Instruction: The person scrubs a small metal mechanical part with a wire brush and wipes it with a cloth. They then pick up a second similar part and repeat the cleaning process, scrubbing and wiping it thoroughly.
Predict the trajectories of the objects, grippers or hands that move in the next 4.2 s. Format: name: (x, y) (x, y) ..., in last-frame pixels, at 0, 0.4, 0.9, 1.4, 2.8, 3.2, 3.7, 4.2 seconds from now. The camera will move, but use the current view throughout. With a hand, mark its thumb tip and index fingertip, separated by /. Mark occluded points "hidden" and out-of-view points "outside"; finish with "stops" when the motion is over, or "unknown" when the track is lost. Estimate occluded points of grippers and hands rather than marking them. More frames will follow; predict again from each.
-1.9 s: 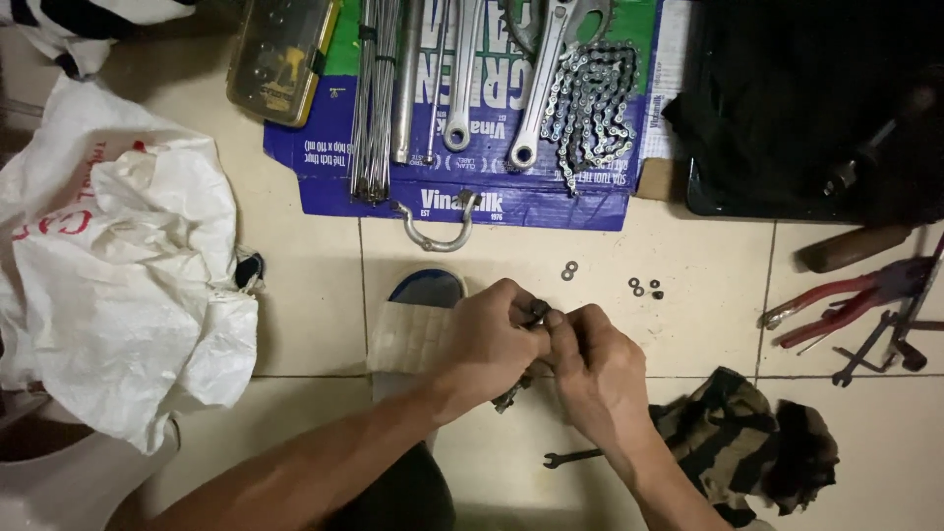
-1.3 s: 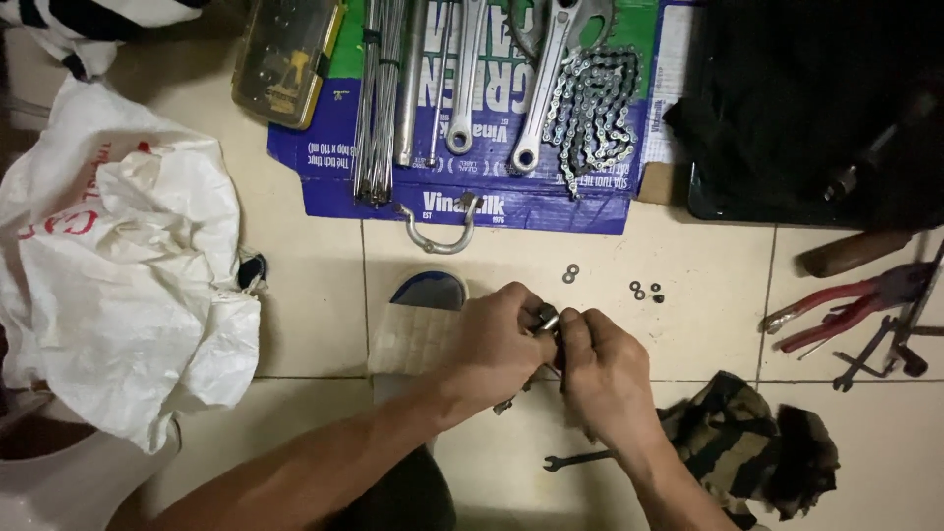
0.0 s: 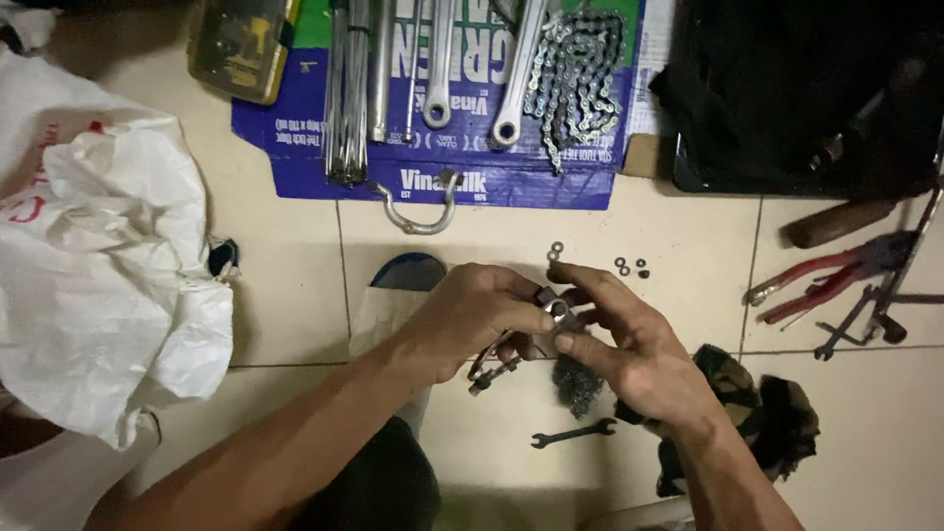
metal bicycle brake caliper: (534, 327) (543, 333) (530, 332) (526, 331) (548, 325) (555, 331) (583, 331) (577, 333)
left hand: (542, 323)/(548, 317) (550, 338)/(554, 313) (537, 275)/(534, 297) (542, 276)/(533, 299) (537, 289)/(550, 287) (545, 295)/(558, 295) (558, 285)/(569, 287) (577, 293)/(599, 295)
right hand: (561, 344)/(549, 271) (565, 352)/(554, 297) (564, 314)/(571, 301) (555, 299)/(571, 311) (547, 368)/(542, 308) (554, 374)/(548, 315) (608, 419)/(598, 336) (599, 436)/(610, 418)

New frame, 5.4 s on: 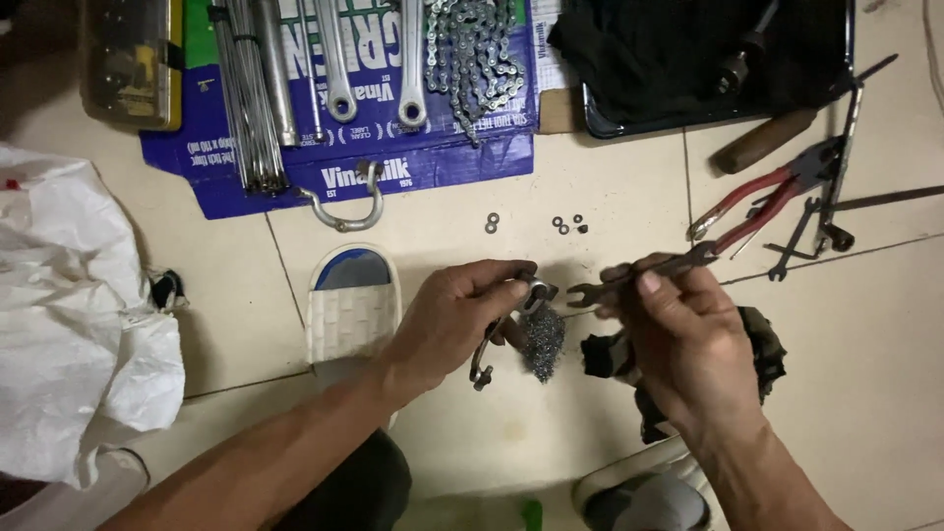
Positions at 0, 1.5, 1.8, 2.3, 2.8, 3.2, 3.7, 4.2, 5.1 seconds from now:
metal bicycle brake caliper: (516, 307) (521, 310) (525, 319) (529, 331) (529, 331) (525, 325) (525, 300) stops
small black open-end wrench: (640, 276) (587, 321) (577, 335) (574, 353) (575, 359) (579, 351) (549, 353) (551, 345) (560, 339)
left hand: (520, 292)/(540, 278) (517, 308)/(528, 300) (516, 319)/(535, 309) (522, 324)/(536, 323) (527, 319)/(540, 317) (521, 313)/(531, 315) (515, 294)/(521, 292) (514, 289)/(520, 285) (519, 295)/(524, 290)
right hand: (648, 280)/(640, 276) (566, 338)/(548, 301) (567, 353)/(543, 329) (557, 369)/(549, 330) (552, 373)/(559, 303) (561, 372)/(571, 304) (544, 355)/(529, 342) (552, 341)/(534, 339) (558, 339)/(546, 333)

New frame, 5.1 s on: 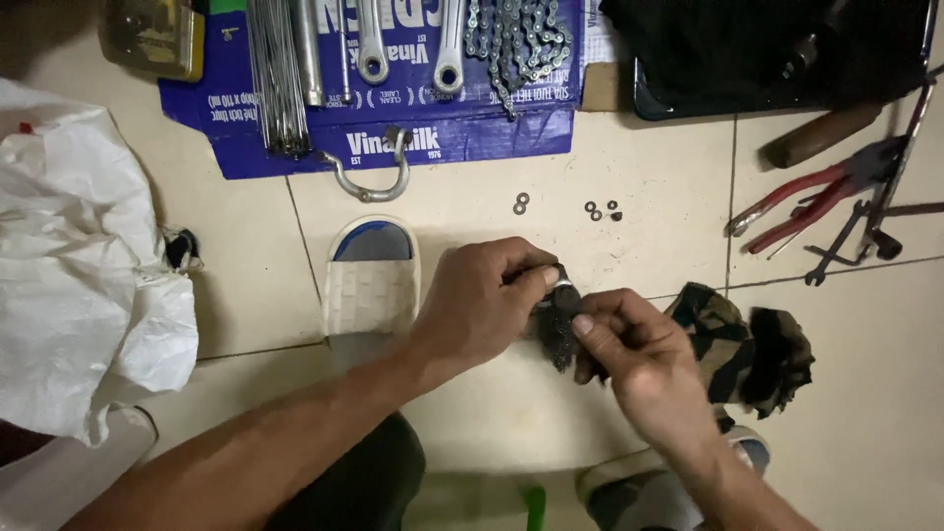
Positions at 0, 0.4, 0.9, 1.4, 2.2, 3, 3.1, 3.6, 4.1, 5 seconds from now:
metal bicycle brake caliper: (555, 286) (556, 271) (555, 284) (563, 273) (537, 253) (551, 280) (552, 281) (555, 288) stops
small black open-end wrench: (581, 327) (561, 326) (594, 325) (578, 318) (606, 308) (618, 302) (608, 302) (606, 305) (615, 308) (623, 313)
left hand: (547, 280)/(551, 276) (541, 262)/(551, 259) (545, 280)/(553, 272) (549, 267)/(557, 257) (529, 235)/(544, 224) (558, 288)/(554, 244) (555, 288)/(550, 248) (562, 304)/(556, 267) (560, 309)/(568, 266) (565, 312)/(568, 273)
right hand: (582, 328)/(570, 321) (570, 316)/(558, 320) (592, 327)/(585, 328) (583, 313)/(586, 314) (588, 305)/(591, 287) (624, 303)/(604, 278) (611, 309)/(595, 283) (595, 308)/(588, 270) (591, 308)/(587, 263) (594, 313)/(584, 271)

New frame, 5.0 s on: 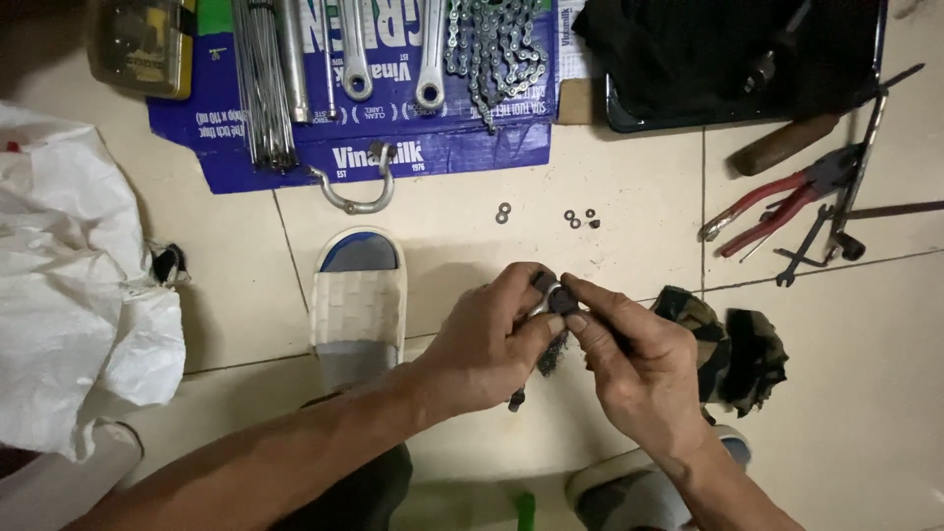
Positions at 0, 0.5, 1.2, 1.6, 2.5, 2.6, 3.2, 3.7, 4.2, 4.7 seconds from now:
small black open-end wrench: (603, 326) (604, 329) (608, 343) (600, 340) (601, 323) (599, 328) (591, 320) (584, 332) (581, 334) (572, 335)
left hand: (548, 326)/(551, 288) (551, 328)/(553, 294) (535, 345)/(550, 314) (536, 336)/(552, 290) (538, 324)/(551, 279) (537, 324)/(548, 278) (531, 329)/(554, 294) (528, 329)/(550, 307) (524, 325)/(548, 285) (532, 311)/(545, 267)
right hand: (576, 327)/(565, 286) (581, 327)/(568, 284) (575, 354)/(569, 321) (570, 344)/(570, 334) (603, 334)/(593, 310) (599, 339)/(593, 313) (587, 335)/(570, 316) (578, 337)/(567, 307) (577, 330)/(567, 297) (573, 319)/(570, 280)

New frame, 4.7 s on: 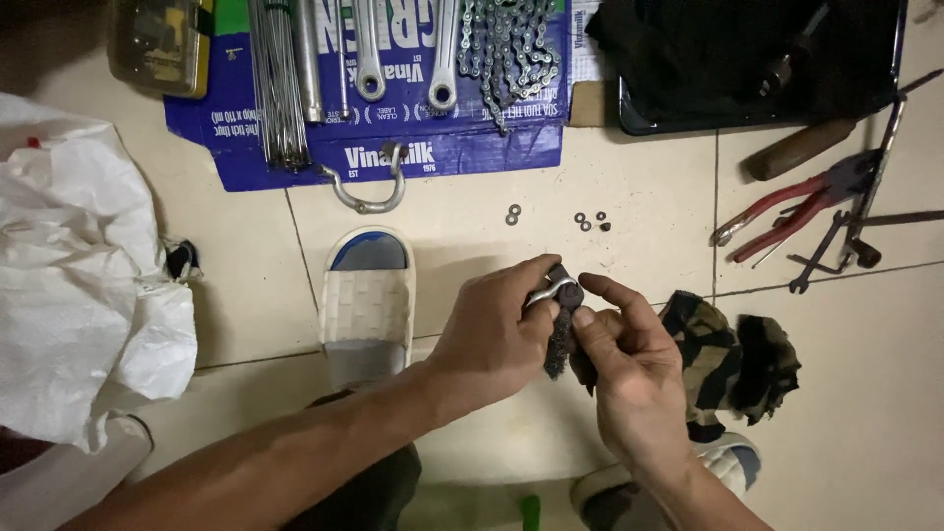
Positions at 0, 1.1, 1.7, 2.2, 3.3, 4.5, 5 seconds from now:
metal bicycle brake caliper: (546, 294) (561, 285) (557, 287) (553, 300) (554, 299) (557, 310) (551, 300)
small black open-end wrench: (581, 333) (583, 320) (586, 320) (588, 328) (603, 330) stops
left hand: (542, 309)/(555, 266) (550, 297)/(568, 262) (545, 305)/(557, 268) (543, 320)/(558, 284) (540, 317)/(559, 281) (542, 322)/(564, 296) (536, 316)/(552, 283)
right hand: (583, 318)/(579, 280) (580, 312)/(573, 271) (581, 321)/(572, 277) (584, 334)/(571, 295) (587, 329)/(566, 300) (576, 342)/(573, 318) (582, 335)/(565, 293)

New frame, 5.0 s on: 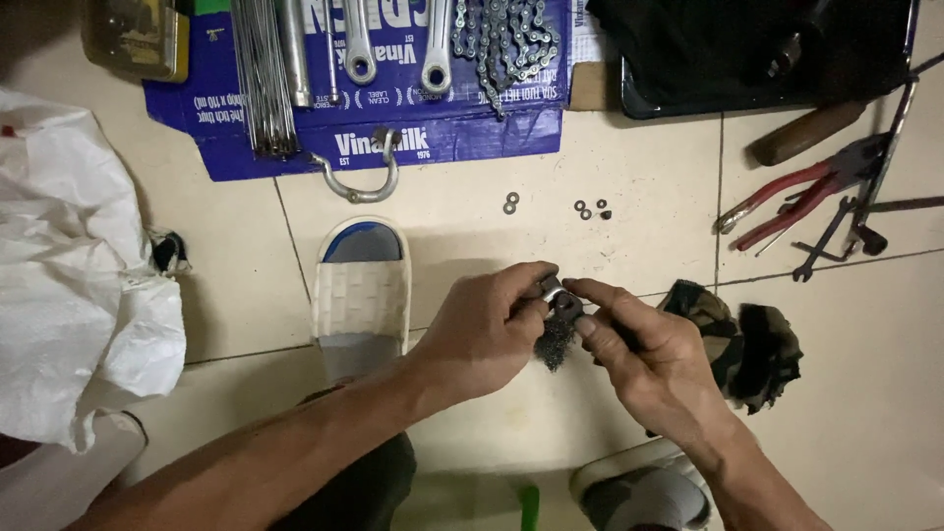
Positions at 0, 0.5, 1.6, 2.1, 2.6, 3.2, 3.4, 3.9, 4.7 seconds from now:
small black open-end wrench: (605, 327) (591, 323) (592, 318) (585, 340) (580, 339) (577, 334) (580, 334) (585, 325) (619, 322)
left hand: (535, 312)/(551, 278) (534, 308)/(553, 276) (524, 297)/(539, 264) (525, 307)/(543, 262) (525, 325)/(553, 303) (527, 318)/(552, 285) (528, 324)/(557, 292) (540, 300)/(535, 258) (529, 258)/(554, 277)
right hand: (582, 330)/(565, 288) (580, 326)/(566, 295) (589, 323)/(579, 297) (582, 329)/(568, 305) (571, 339)/(554, 303) (570, 330)/(559, 297) (579, 333)/(562, 303) (547, 351)/(570, 304) (597, 339)/(601, 274)

